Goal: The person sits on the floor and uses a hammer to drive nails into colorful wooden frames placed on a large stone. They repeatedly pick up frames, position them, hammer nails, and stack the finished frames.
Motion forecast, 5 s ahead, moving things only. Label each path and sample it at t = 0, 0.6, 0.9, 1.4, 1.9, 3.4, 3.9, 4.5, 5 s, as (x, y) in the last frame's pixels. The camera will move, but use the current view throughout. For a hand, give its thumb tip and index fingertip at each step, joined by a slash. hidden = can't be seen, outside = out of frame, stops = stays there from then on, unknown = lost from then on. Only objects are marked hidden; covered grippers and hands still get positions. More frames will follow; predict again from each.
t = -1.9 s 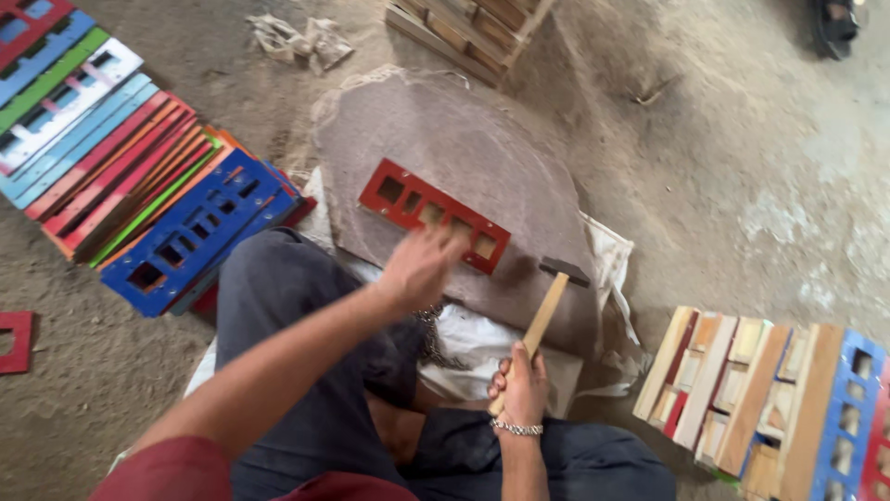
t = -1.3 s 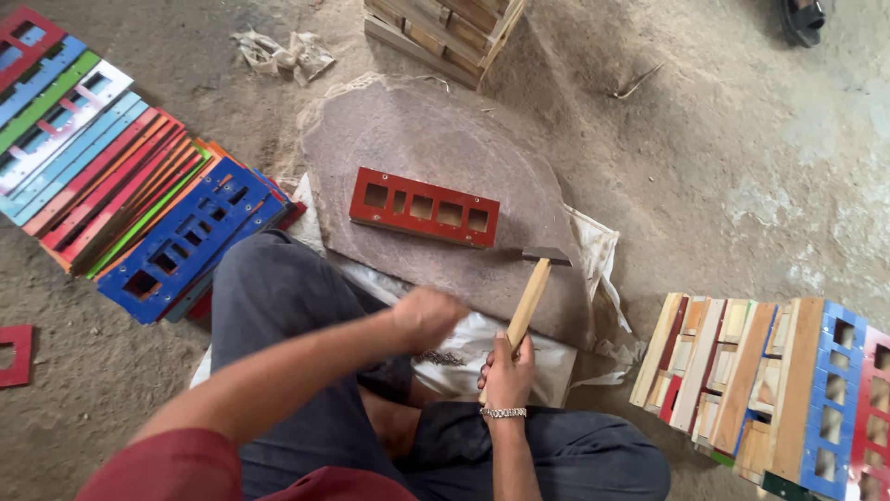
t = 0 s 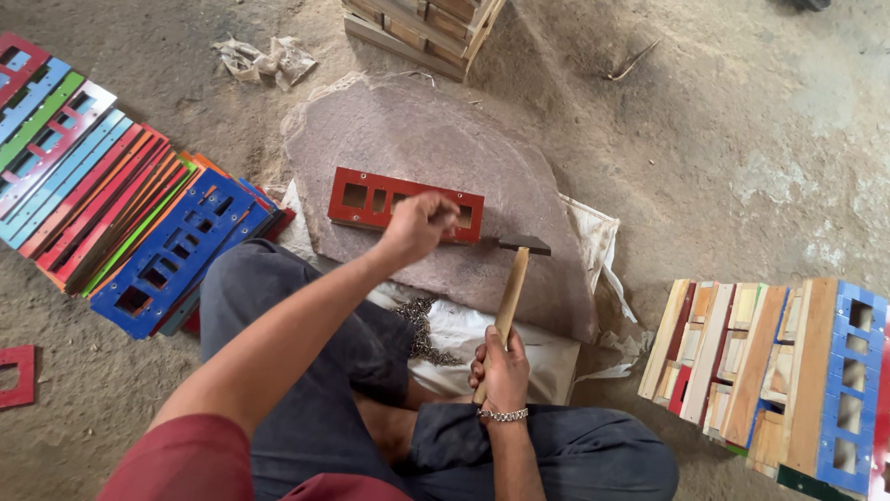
hammer with wooden handle: (508, 309) (509, 297) (507, 290) (488, 248) (478, 248) (477, 249) (483, 251) (567, 299) (480, 245)
left hand: (452, 219)/(455, 217) (459, 185)/(459, 184) (460, 191)/(462, 189) (454, 188)/(461, 181) (452, 190)/(448, 157) (453, 190)/(447, 156) (452, 191)/(445, 153) (433, 184)/(435, 152) (432, 187)/(436, 159)
right hand: (492, 330)/(488, 329) (494, 319)/(490, 320) (488, 317)/(491, 311) (474, 297)/(506, 267) (466, 291)/(492, 262) (467, 290)/(494, 262) (468, 291)/(493, 259) (485, 277)/(517, 263) (467, 283)/(494, 277)

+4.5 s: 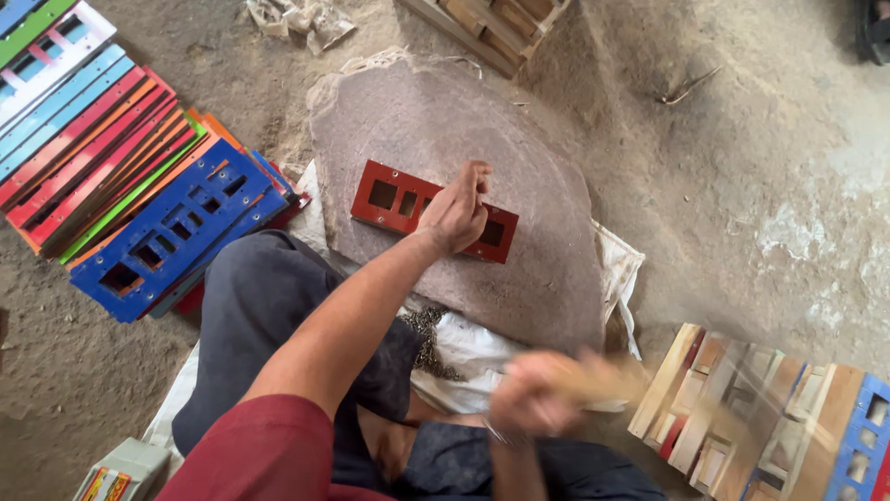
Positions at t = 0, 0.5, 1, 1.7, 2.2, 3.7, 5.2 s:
hammer with wooden handle: (626, 387) (516, 279) (528, 346) (527, 345) (523, 339) (407, 245) (408, 245)
left hand: (474, 202)/(484, 170) (473, 205)/(483, 176) (478, 321)/(491, 304) (430, 353)/(441, 354) (378, 170)/(387, 169) (374, 175)/(368, 139) (376, 176)/(362, 136)
right hand: (536, 342)/(570, 328) (497, 321)/(524, 315) (509, 363)/(502, 365) (510, 362)/(502, 351) (501, 358)/(499, 348) (395, 296)/(428, 256) (400, 294)/(433, 256)

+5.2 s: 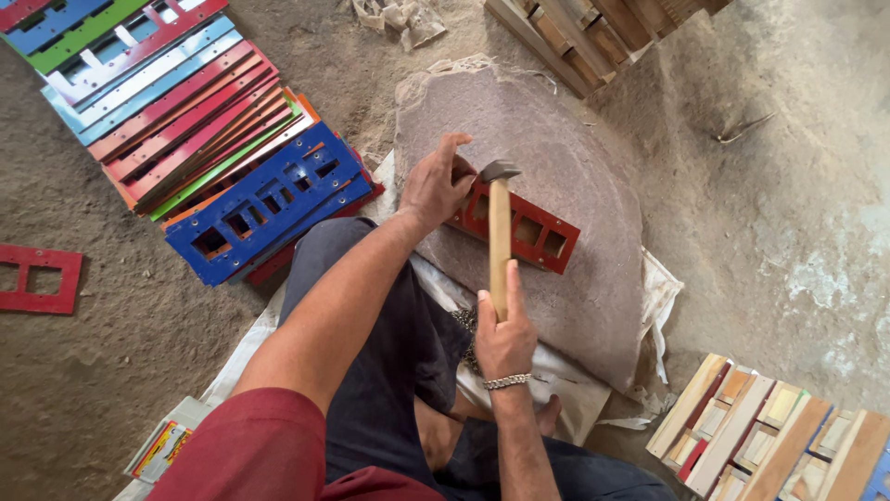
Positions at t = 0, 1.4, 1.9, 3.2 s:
hammer with wooden handle: (499, 248) (521, 264) (514, 244) (596, 375)
wooden box with dark red cover: (505, 221) (500, 219) (502, 218) outside
left hand: (469, 178)/(466, 138) (447, 165)/(450, 142) (451, 167)/(452, 146) outside
right hand: (486, 292)/(521, 261) (501, 296)/(531, 283) (489, 289)/(503, 284) (579, 379)/(569, 380)

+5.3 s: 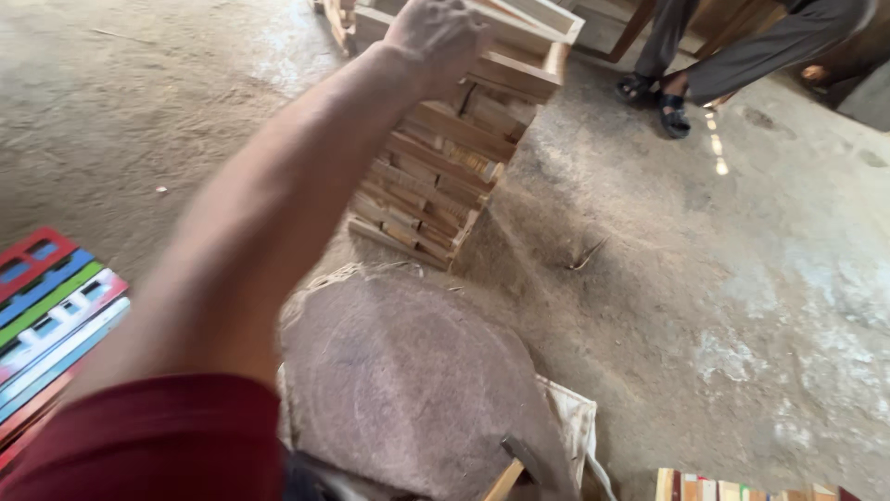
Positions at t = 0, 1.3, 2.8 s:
hammer with wooden handle: (508, 476) outside outside
open wooden box frame: (487, 31) (380, 423) (414, 429)
left hand: (458, 69)/(468, 41) (356, 440)/(381, 395) (373, 454)/(367, 418)
right hand: (461, 460)/(455, 469) outside outside

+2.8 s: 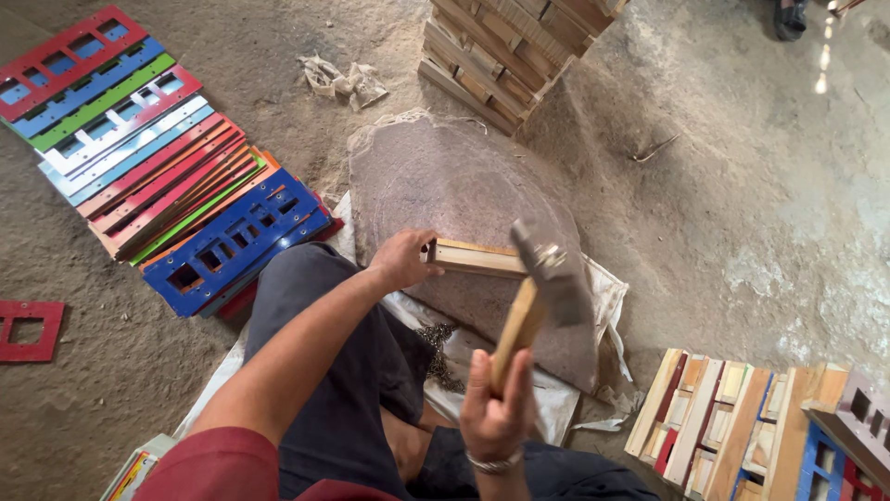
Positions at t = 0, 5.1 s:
bright red cut-out panel: (63, 61) (120, 127)
pile of colorful cut-out panels: (156, 170) (186, 212)
left hand: (441, 273)/(437, 243) (208, 190)/(177, 150)

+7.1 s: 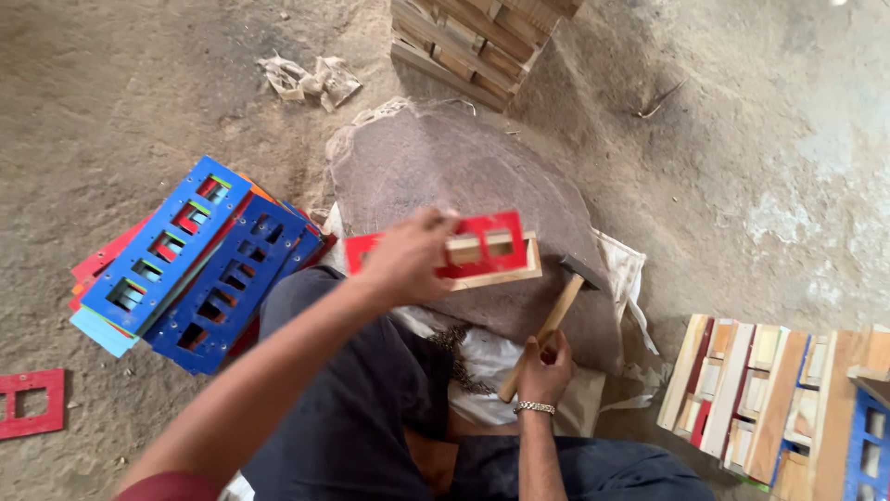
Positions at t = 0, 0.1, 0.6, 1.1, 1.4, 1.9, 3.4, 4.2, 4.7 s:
hammer with wooden handle: (551, 323) (554, 320) (554, 320) (554, 320) (554, 320) (554, 320) (569, 328) (576, 316) (584, 314)
open wooden box frame: (473, 267) (473, 267) (463, 274) (449, 286) (461, 266) stops
bright red cut-out panel: (435, 250) (465, 262) (463, 268) (451, 276) (463, 259) stops
left hand: (448, 285)/(449, 215) (481, 293)/(483, 225) (438, 288)/(387, 238) (385, 275)/(404, 213) (395, 254)/(412, 215) (418, 274)/(405, 237) (506, 334)/(506, 328) (533, 251)/(536, 245) (533, 254)/(535, 251)
right hand: (532, 337)/(559, 329) (535, 336)/(564, 326) (499, 282)/(546, 262) (497, 329)/(522, 264) (516, 303)/(529, 236) (500, 300)/(555, 257) (542, 360)/(558, 349) (561, 334)/(557, 329) (564, 339)/(587, 321)

